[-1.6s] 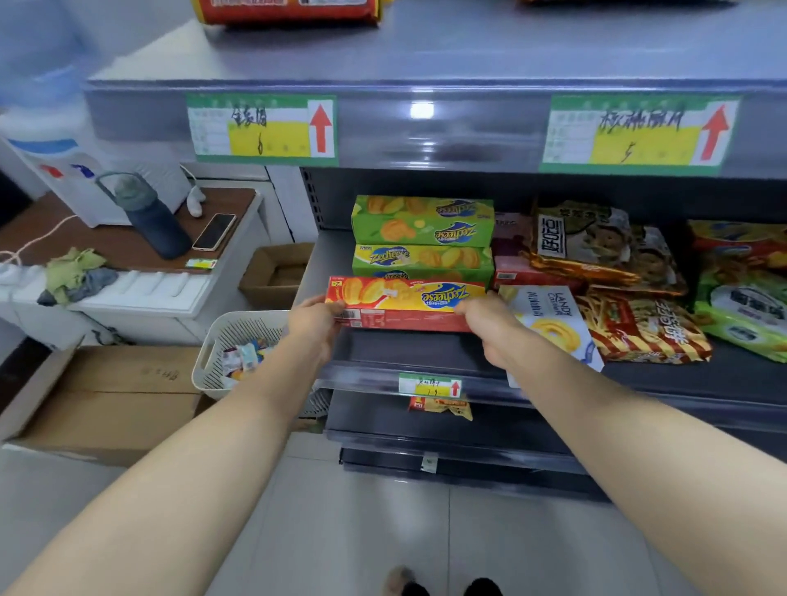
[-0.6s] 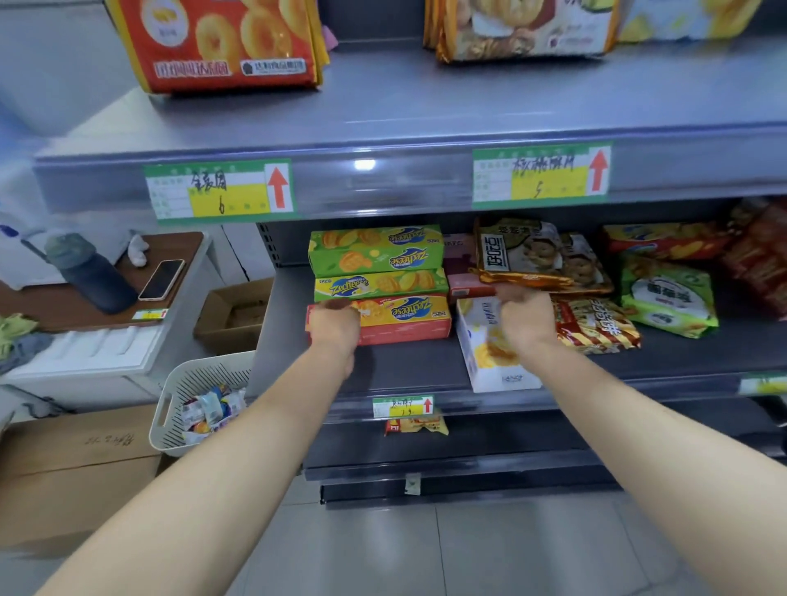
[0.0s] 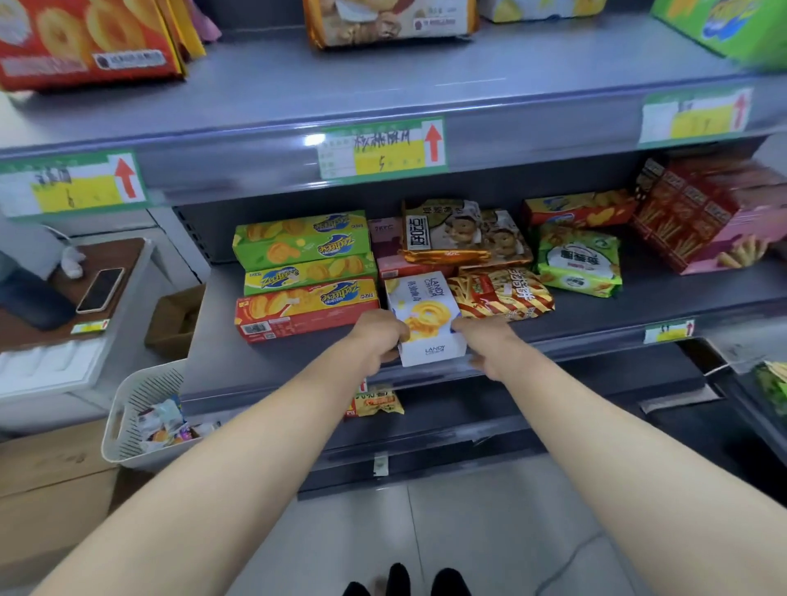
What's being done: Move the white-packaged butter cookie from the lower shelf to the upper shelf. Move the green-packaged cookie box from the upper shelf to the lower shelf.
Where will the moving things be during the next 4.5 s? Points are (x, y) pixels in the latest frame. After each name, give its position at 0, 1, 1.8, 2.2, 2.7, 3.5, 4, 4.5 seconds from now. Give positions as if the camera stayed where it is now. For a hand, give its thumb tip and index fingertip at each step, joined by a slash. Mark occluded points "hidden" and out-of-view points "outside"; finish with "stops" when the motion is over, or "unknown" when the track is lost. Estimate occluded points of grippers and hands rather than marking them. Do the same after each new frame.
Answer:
white Landy Castle butter cookie box: (424, 318) (471, 304) (654, 296) (744, 106) outside outside outside outside
left hand: (407, 339)/(407, 327) (416, 300)/(422, 297) (551, 300)/(542, 291) (650, 109)/(626, 80) outside outside outside outside
right hand: (449, 325)/(454, 328) (502, 302)/(507, 294) (771, 292)/(764, 271) outside outside outside outside outside

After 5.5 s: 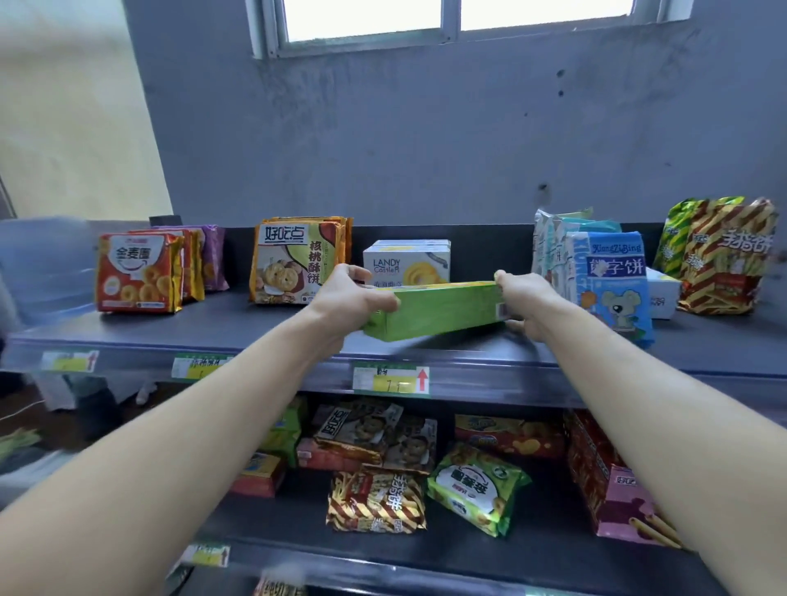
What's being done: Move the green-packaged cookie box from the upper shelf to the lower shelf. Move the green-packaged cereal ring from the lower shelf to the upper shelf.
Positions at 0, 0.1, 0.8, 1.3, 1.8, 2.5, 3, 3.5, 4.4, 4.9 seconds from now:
green Zecheese cookie box: (435, 310) (425, 316) (283, 299) (18, 448) (119, 493) (213, 441) (232, 434) stops
left hand: (402, 304)/(374, 278) (384, 323)/(365, 287) (186, 338)/(183, 269) outside (12, 521)/(21, 495) (158, 445)/(163, 427) (184, 451)/(194, 430) (188, 444)/(198, 420) (305, 470)/(321, 457) (422, 518)/(432, 503)
right hand: (494, 273)/(490, 286) (488, 273)/(484, 288) (382, 267)/(399, 272) (120, 417)/(161, 414) (197, 474)/(214, 471) (257, 447)/(265, 442) (263, 439)/(284, 429) (263, 450)/(292, 424) (373, 489)/(390, 475) (490, 526)/(507, 516)

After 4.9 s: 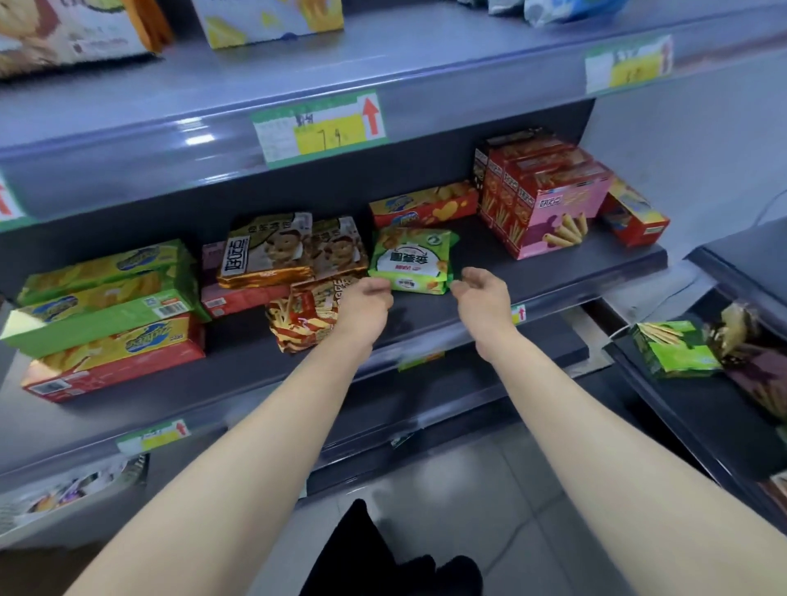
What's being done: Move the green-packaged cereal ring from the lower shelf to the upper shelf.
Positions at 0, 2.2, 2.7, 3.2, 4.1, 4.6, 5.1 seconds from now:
green cereal ring bag: (413, 259) (439, 268) (404, 305) (248, 399) outside outside outside
right hand: (455, 280)/(463, 267) (462, 260)/(470, 253) (442, 289)/(442, 300) (293, 396)/(293, 417) outside outside outside

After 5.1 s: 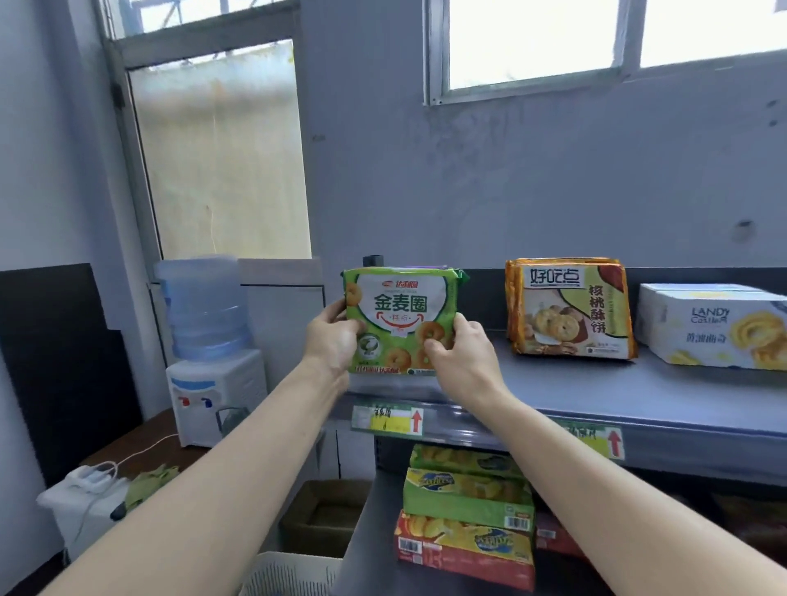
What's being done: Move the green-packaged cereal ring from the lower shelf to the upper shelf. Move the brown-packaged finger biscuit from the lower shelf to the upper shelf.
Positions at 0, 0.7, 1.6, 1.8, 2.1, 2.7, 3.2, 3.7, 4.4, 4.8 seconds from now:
green cereal ring bag: (401, 320) (395, 329) (382, 325) (382, 325) (382, 325) hidden hidden hidden hidden hidden
left hand: (365, 324)/(361, 297) (357, 332)/(352, 308) (593, 492)/(596, 474) (686, 588)/(688, 567) outside outside/(652, 579) (676, 590)/(669, 595) outside outside outside
right hand: (430, 334)/(432, 331) (408, 350)/(412, 317) (634, 486)/(618, 459) (785, 566)/(756, 530) outside outside outside outside outside outside

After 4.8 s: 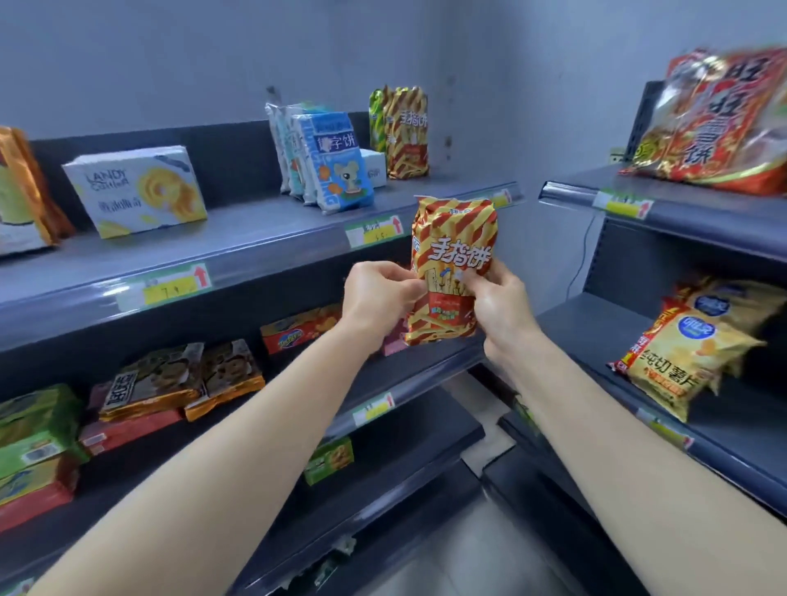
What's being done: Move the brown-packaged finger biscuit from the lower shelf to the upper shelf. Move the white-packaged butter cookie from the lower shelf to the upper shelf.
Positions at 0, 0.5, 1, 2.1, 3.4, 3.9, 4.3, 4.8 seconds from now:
brown striped finger biscuit bag: (449, 269) (447, 178) (447, 119) (424, 139) stops
white Landy Castle butter cookie box: (374, 167) (374, 167) (374, 167) (374, 167) hidden (386, 141) (395, 128) (402, 114)
left hand: (427, 279)/(424, 284) (425, 187)/(422, 189) (433, 131)/(434, 132) (412, 138)/(418, 138) unknown
right hand: (464, 260)/(464, 248) (460, 159)/(464, 157) (459, 108)/(462, 101) (440, 129)/(435, 125) unknown

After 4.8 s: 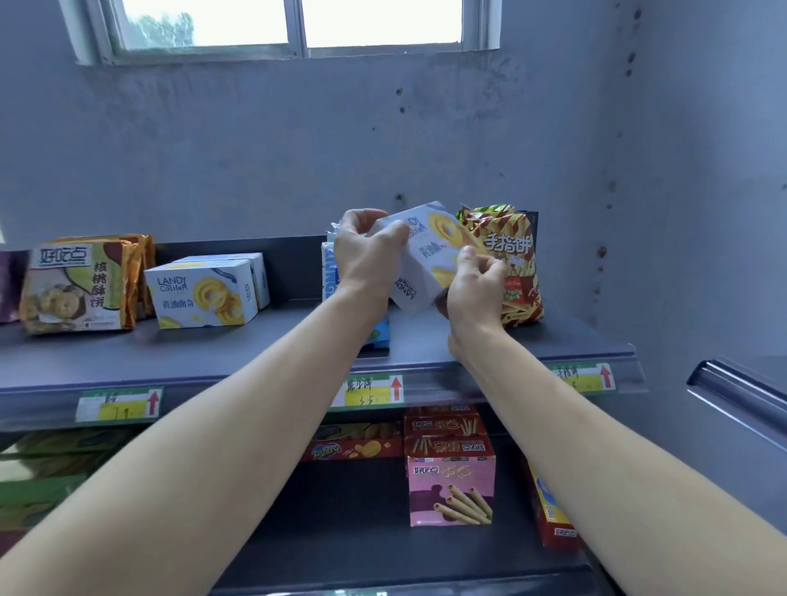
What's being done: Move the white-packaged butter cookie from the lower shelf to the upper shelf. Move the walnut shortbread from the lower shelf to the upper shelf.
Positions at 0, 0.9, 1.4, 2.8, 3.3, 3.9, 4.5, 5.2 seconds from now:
white Landy Castle butter cookie box: (427, 254) (269, 366) (174, 441) (174, 311) (178, 309) (170, 308) stops
left hand: (399, 228)/(390, 216) (170, 352)/(180, 335) (82, 435)/(101, 410) (131, 321)/(140, 285) (130, 326)/(135, 319) (126, 321)/(111, 321) (65, 354)/(64, 345) (69, 522)/(79, 513)
right hand: (468, 245)/(463, 260) (323, 346)/(347, 352) (228, 426)/(219, 423) (200, 315)/(201, 304) (210, 313)/(224, 313) (220, 316)/(218, 326) (127, 347)/(124, 331) (162, 499)/(155, 487)

